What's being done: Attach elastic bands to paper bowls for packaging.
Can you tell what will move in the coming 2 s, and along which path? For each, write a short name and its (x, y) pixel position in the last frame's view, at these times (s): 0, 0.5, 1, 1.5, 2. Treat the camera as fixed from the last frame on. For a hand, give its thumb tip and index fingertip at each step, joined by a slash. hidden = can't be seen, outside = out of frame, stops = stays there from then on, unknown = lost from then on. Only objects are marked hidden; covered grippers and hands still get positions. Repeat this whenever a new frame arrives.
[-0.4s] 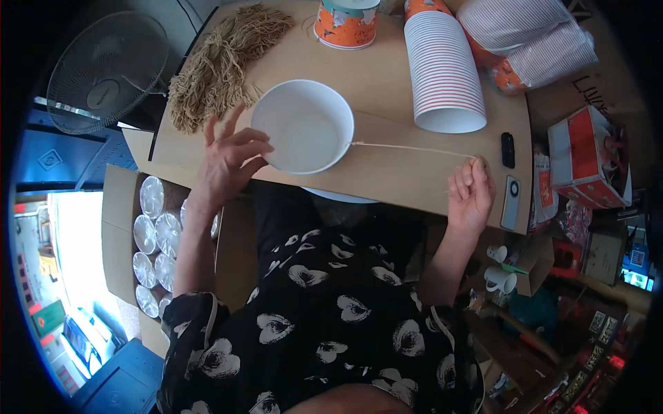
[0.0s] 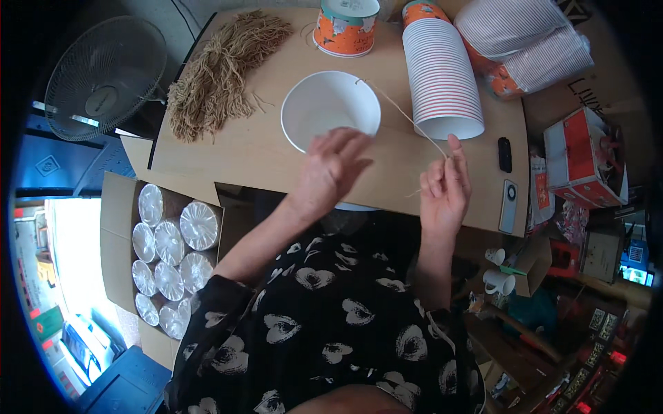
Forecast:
white paper bowl with orange outside: (330, 112) (381, 126) (388, 121) (392, 125) (350, 122)
single tan elastic cord: (413, 123) (428, 147) (420, 150) (421, 167) (391, 193)
left hand: (369, 164)/(368, 145) (396, 199)/(398, 183) (371, 198)/(371, 192) (345, 142)/(363, 127) (337, 174)/(336, 165)
right hand: (454, 163)/(450, 137) (437, 152)/(426, 134) (441, 164)/(445, 142) (440, 185)/(438, 182) (413, 248)/(416, 228)

